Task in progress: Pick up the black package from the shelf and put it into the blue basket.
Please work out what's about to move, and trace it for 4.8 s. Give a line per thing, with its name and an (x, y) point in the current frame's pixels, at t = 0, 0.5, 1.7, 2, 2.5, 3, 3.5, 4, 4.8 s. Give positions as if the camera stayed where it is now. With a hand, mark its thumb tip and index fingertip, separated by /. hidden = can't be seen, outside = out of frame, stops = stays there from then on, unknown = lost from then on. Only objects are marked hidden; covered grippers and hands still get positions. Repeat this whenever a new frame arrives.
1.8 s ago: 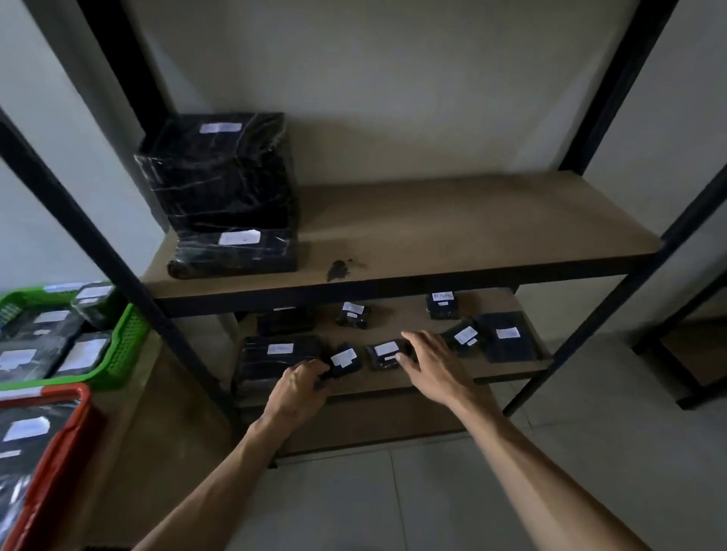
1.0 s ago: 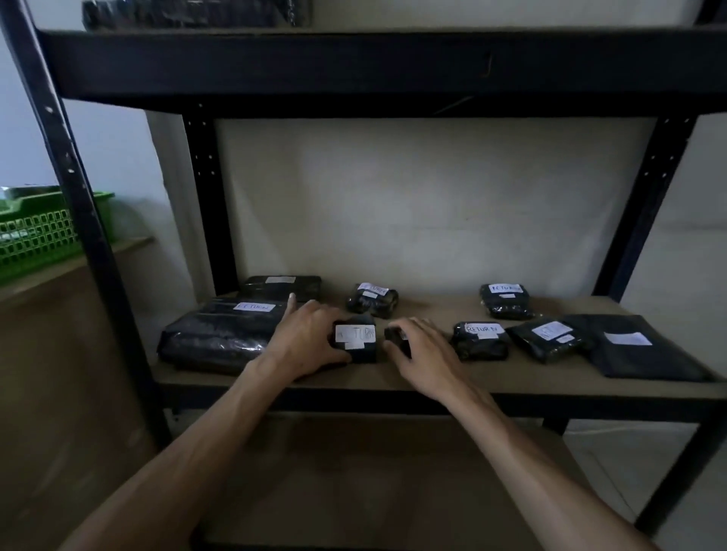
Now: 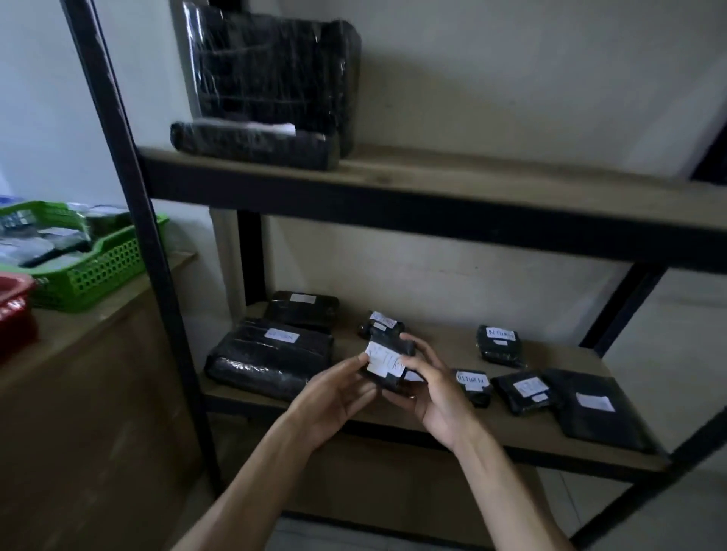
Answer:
small black package with white label: (389, 360) (221, 227) outside outside outside outside stops
left hand: (371, 361)/(379, 362) (172, 207)/(219, 247) outside outside outside outside outside (10, 235)/(40, 246) (362, 331)/(366, 331)
right hand: (399, 362)/(397, 341) (265, 207)/(262, 223) outside outside outside outside outside (67, 259)/(109, 252) (407, 333)/(411, 337)

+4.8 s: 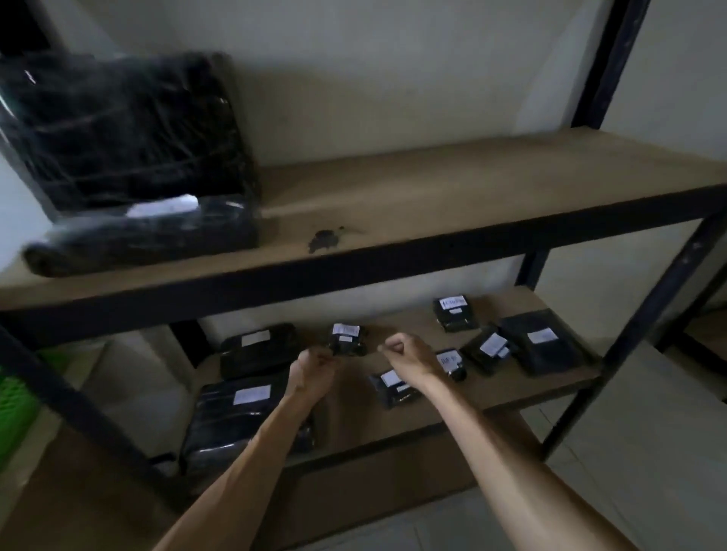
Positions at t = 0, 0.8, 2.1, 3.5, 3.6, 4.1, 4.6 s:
small black package with white label: (346, 339) (354, 336) (35, 412) outside outside outside outside
left hand: (336, 363)/(339, 359) (344, 346)/(340, 342) outside outside outside outside outside
right hand: (380, 349)/(384, 349) (364, 329)/(370, 320) (43, 371)/(78, 350) outside outside outside outside

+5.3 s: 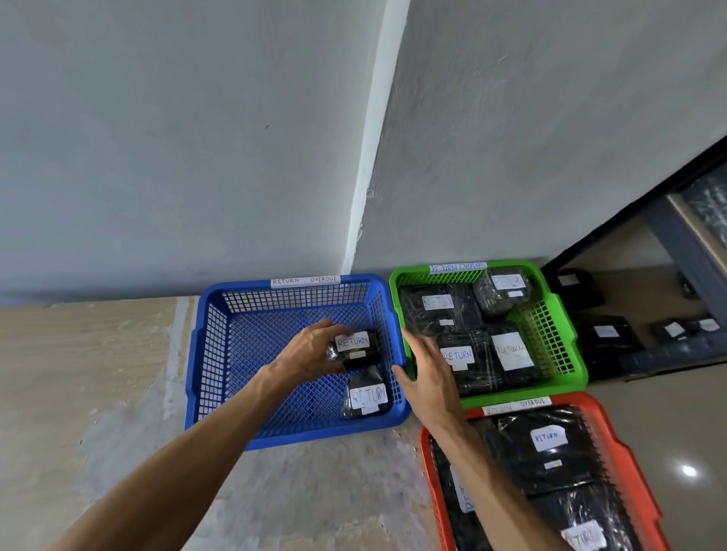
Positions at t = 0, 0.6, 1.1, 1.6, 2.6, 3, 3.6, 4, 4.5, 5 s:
small black package with white label: (674, 333) (674, 333) (674, 333) (674, 333) (674, 333) (686, 329) outside outside outside outside
left hand: (348, 367)/(350, 330) (374, 354)/(378, 341) (664, 447)/(665, 438) outside (698, 339)/(672, 340) (693, 338)/(677, 330) outside outside outside outside/(697, 522)
right hand: (392, 366)/(405, 326) (413, 368)/(418, 340) (709, 453)/(703, 436) outside (726, 339)/(720, 337) (714, 329)/(708, 322) outside outside outside outside

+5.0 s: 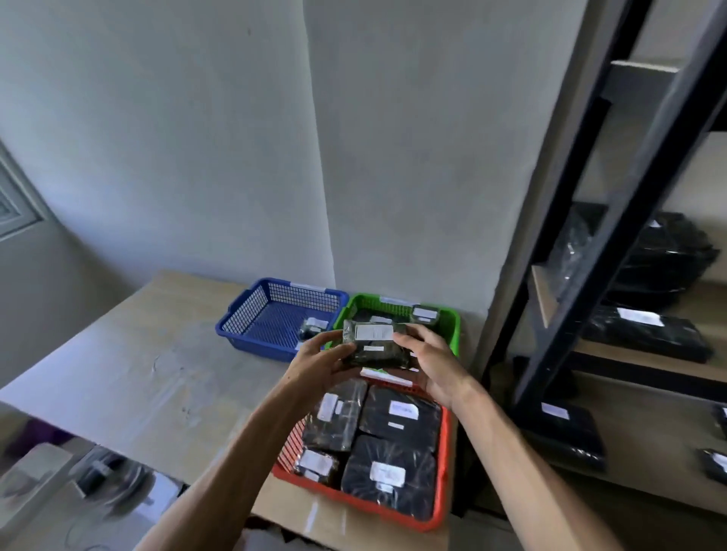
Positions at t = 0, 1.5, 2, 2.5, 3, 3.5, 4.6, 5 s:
small black package with white label: (375, 343) (315, 306) (323, 310) stops
left hand: (353, 346)/(351, 337) (306, 311)/(306, 302) (312, 314)/(314, 308) (316, 299)/(316, 306) (315, 305)/(310, 308) (299, 333)/(308, 310) (306, 313)/(307, 305) (305, 305)/(309, 300)
right hand: (392, 335)/(391, 329) (321, 335)/(319, 326) (324, 329)/(320, 322) (331, 321)/(329, 314) (334, 313)/(333, 304) (316, 328)/(328, 313) (333, 319)/(329, 313) (334, 312)/(333, 306)

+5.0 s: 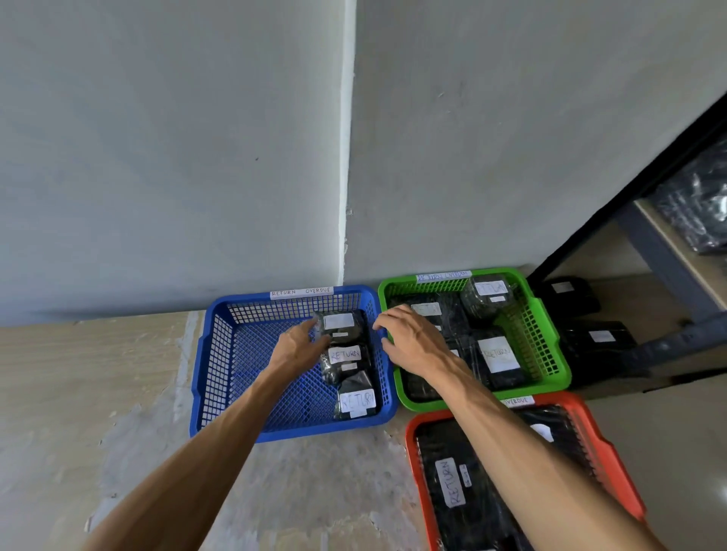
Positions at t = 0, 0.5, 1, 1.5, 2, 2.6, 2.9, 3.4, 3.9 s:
small black package with white label: hidden (710, 331) (710, 331) (710, 331) (710, 331) (711, 333) (715, 338) outside outside
left hand: (328, 335)/(320, 318) (597, 420)/(564, 370) outside outside outside (707, 326)/(696, 338) (715, 337)/(706, 337) outside/(718, 336) outside
right hand: (386, 336)/(376, 324) (613, 419)/(599, 370) outside outside outside outside outside outside outside

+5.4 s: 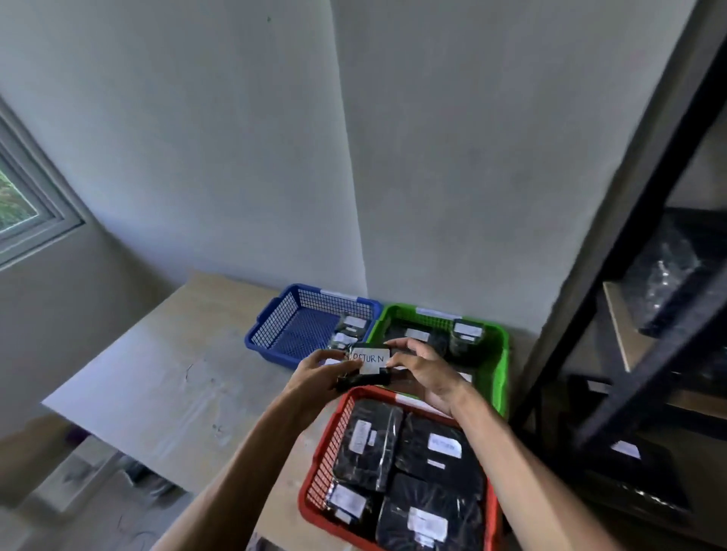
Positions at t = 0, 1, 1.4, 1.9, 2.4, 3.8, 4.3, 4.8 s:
small black package with white label: (369, 364) (311, 356) (315, 360) (312, 356) (312, 356) hidden hidden hidden
left hand: (361, 366)/(351, 359) (303, 352)/(302, 344) (307, 353)/(304, 351) (317, 340)/(316, 338) (456, 403)/(463, 386) outside outside outside
right hand: (385, 366)/(382, 349) (342, 357)/(333, 346) (344, 359)/(333, 345) (340, 345)/(343, 338) (498, 421)/(517, 405) outside outside outside

